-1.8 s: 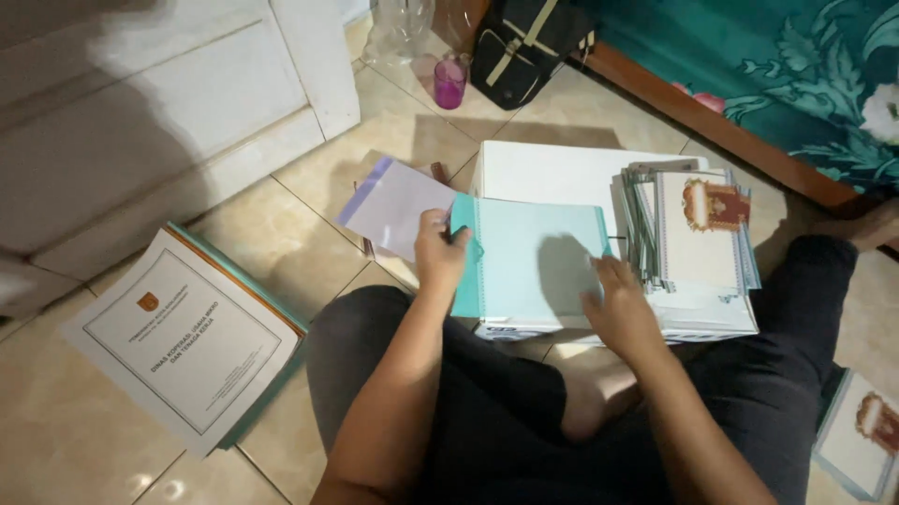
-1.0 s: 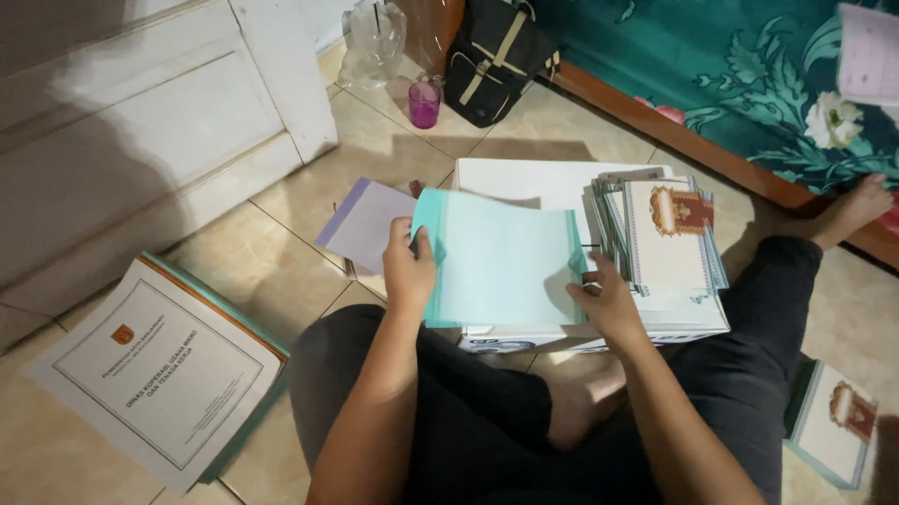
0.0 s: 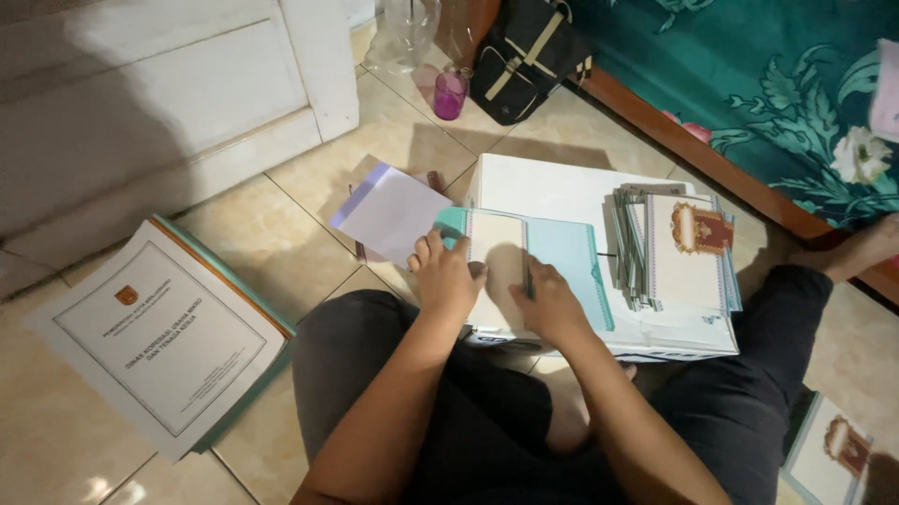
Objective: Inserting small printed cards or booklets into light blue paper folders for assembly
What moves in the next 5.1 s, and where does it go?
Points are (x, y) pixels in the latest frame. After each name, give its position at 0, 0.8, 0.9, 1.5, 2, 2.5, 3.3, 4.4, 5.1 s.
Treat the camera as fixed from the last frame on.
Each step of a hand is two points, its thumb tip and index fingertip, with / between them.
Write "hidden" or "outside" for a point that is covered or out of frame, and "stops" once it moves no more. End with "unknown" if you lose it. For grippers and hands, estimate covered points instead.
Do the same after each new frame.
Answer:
light blue folding invitation card: (496, 267) (491, 266) (487, 267) (491, 271) (490, 274) (666, 240) (684, 254) stops
light blue folding invitation card: (565, 264) (565, 264) (565, 264) (565, 264) (565, 264) (565, 264) (523, 271) (517, 271) (508, 281)
left hand: (478, 268)/(466, 244) (509, 238)/(490, 229) (485, 251)/(462, 228) (494, 267)/(496, 241) (501, 266)/(490, 230) (493, 270)/(448, 226) (463, 249)/(443, 239) (479, 258)/(458, 246) (488, 292)/(498, 254)
right hand: (509, 292)/(530, 257) (504, 311)/(501, 273) (491, 323)/(492, 275) (502, 251)/(514, 218) (516, 309)/(537, 279) (705, 265)/(711, 246) (580, 309)/(596, 287) (537, 306)/(521, 282) (526, 324)/(517, 292)

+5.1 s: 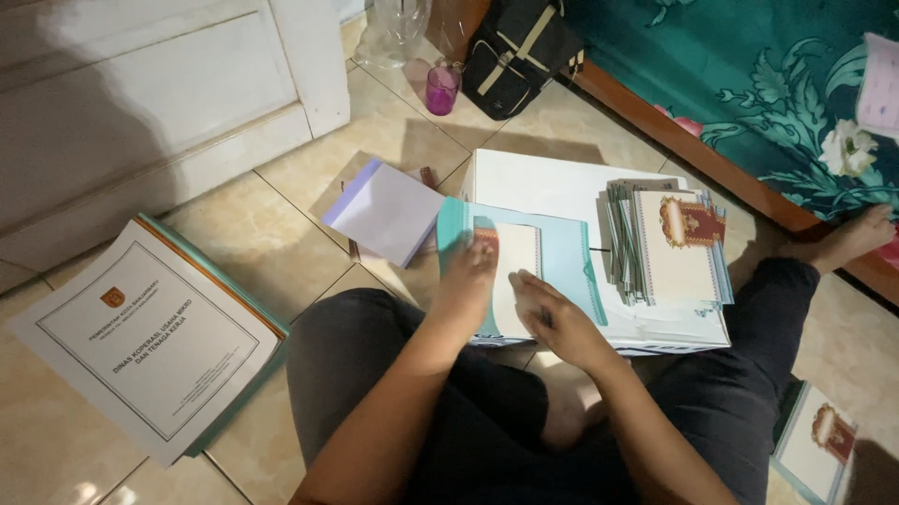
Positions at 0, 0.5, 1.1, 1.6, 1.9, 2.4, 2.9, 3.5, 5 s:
light blue folding invitation card: (506, 278) (509, 275) (527, 280) (533, 280) (554, 264) (681, 243) stops
light blue folding invitation card: (566, 261) (566, 261) (566, 261) (566, 261) (566, 261) (566, 261) (517, 267) (531, 265) (508, 260)
left hand: (486, 288)/(496, 250) (467, 272)/(484, 260) (492, 235)/(453, 199) (496, 255)/(491, 244) (494, 253)/(496, 240) (463, 250)/(459, 233) (457, 254)/(437, 229) (466, 251)/(445, 224) (515, 280)/(516, 243)
right hand: (524, 320)/(515, 288) (481, 336)/(497, 297) (590, 301)/(580, 305) (594, 287)/(599, 276) (609, 282)/(617, 263) (666, 254)/(700, 235) (566, 297)/(607, 272) (610, 278)/(618, 273) (539, 280)/(563, 252)

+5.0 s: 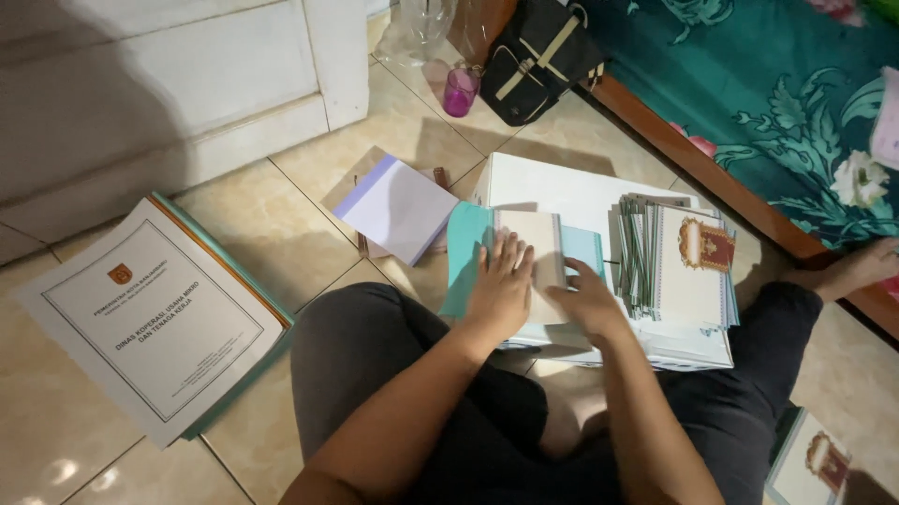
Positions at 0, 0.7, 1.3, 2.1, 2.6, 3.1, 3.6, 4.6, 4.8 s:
light blue folding invitation card: (527, 267) (505, 269) (499, 272) (695, 260) stops
light blue folding invitation card: (582, 248) (582, 248) (582, 248) (582, 248) (546, 272) (549, 271) (558, 277) (531, 259) (515, 267)
left hand: (525, 286)/(528, 248) (502, 255)/(503, 222) (506, 277)/(510, 248) (498, 271)/(461, 228) (488, 267)/(449, 232) (461, 241)/(453, 240) (525, 288)/(534, 273) (525, 274)/(524, 259) (519, 255)/(511, 228)
right hand: (549, 287)/(572, 261) (503, 315)/(518, 280) (520, 335)/(529, 304) (721, 283)/(738, 265) (563, 313)/(592, 294) (606, 298)/(616, 282) (609, 259)/(588, 258) (530, 275)/(524, 256) (515, 309)/(524, 276)

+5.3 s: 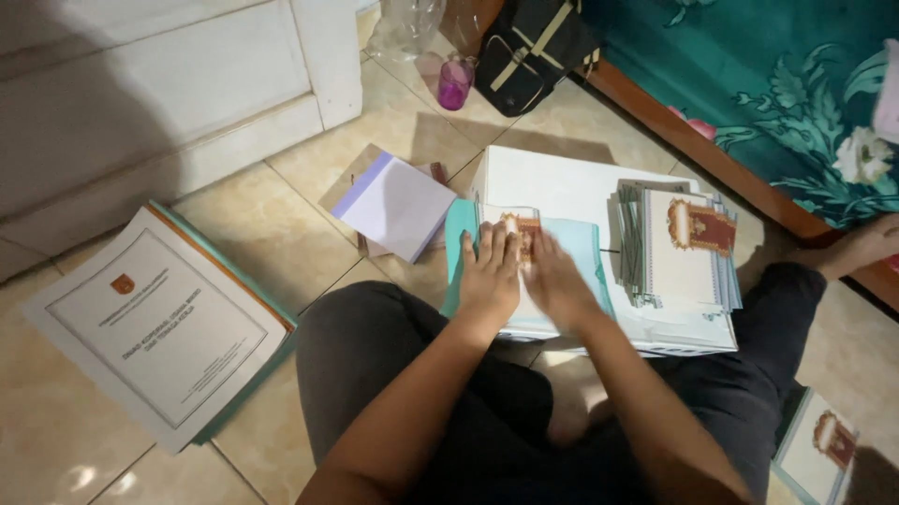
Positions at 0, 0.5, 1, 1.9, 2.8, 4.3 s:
light blue folding invitation card: (511, 267) (533, 259) (695, 254) (701, 259) stops
light blue folding invitation card: (579, 257) (579, 257) (579, 257) (559, 275) (565, 263) (528, 282)
left hand: (515, 263)/(516, 235) (517, 260)/(503, 221) (495, 258)/(442, 225) (494, 258)/(484, 225) (526, 296)/(528, 280) (493, 265)/(483, 234)
right hand: (525, 263)/(535, 232) (562, 282)/(570, 267) (652, 279)/(689, 270) (620, 270)/(611, 268) (599, 269)/(605, 259) (537, 325)/(548, 295)

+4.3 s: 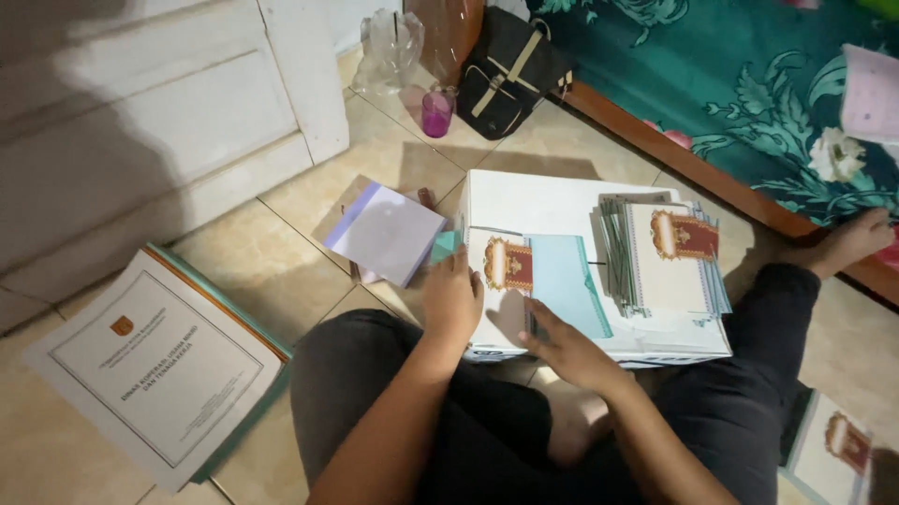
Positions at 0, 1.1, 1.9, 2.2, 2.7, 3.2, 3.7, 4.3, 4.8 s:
light blue folding invitation card: (500, 288) (669, 250) stops
light blue folding invitation card: (565, 281) (512, 274) (520, 275) (520, 283) (494, 282) (521, 280) (515, 281) stops
left hand: (476, 276)/(463, 247) (442, 249)/(431, 247) (456, 260)/(450, 244) (457, 260)/(446, 244) (474, 269)/(451, 245) (527, 271)/(503, 246) (498, 282)/(482, 248) (509, 290)/(510, 262) (498, 283)/(504, 247)
right hand: (519, 329)/(531, 300) (595, 285)/(599, 270) (569, 296)/(596, 265) (580, 268)/(589, 255) (506, 310)/(507, 300) (543, 285)/(547, 268) (529, 299)/(562, 259) (513, 262)/(530, 231) (528, 296)/(550, 273)

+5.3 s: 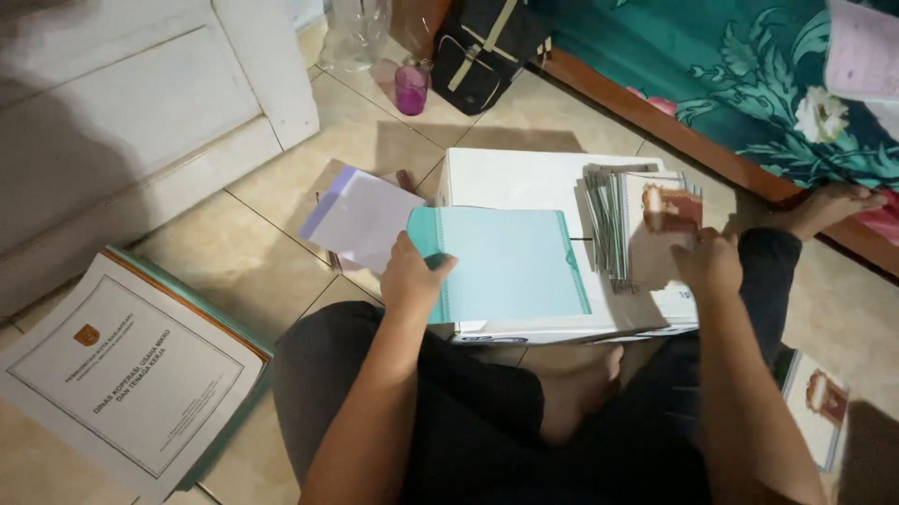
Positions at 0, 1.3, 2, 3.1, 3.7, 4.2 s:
light blue folding invitation card: (506, 264) (457, 266) (494, 266) (466, 270) (476, 276) (666, 230)
left hand: (451, 259)/(410, 240) (477, 255)/(474, 236) (491, 280)/(484, 246) (480, 268)/(481, 242) (478, 275)/(474, 234) (464, 255)/(409, 231)
right hand: (681, 248)/(703, 231) (517, 297)/(508, 277) (555, 274)/(554, 236) (486, 253)/(491, 219) (499, 288)/(516, 261) (689, 254)/(706, 229)

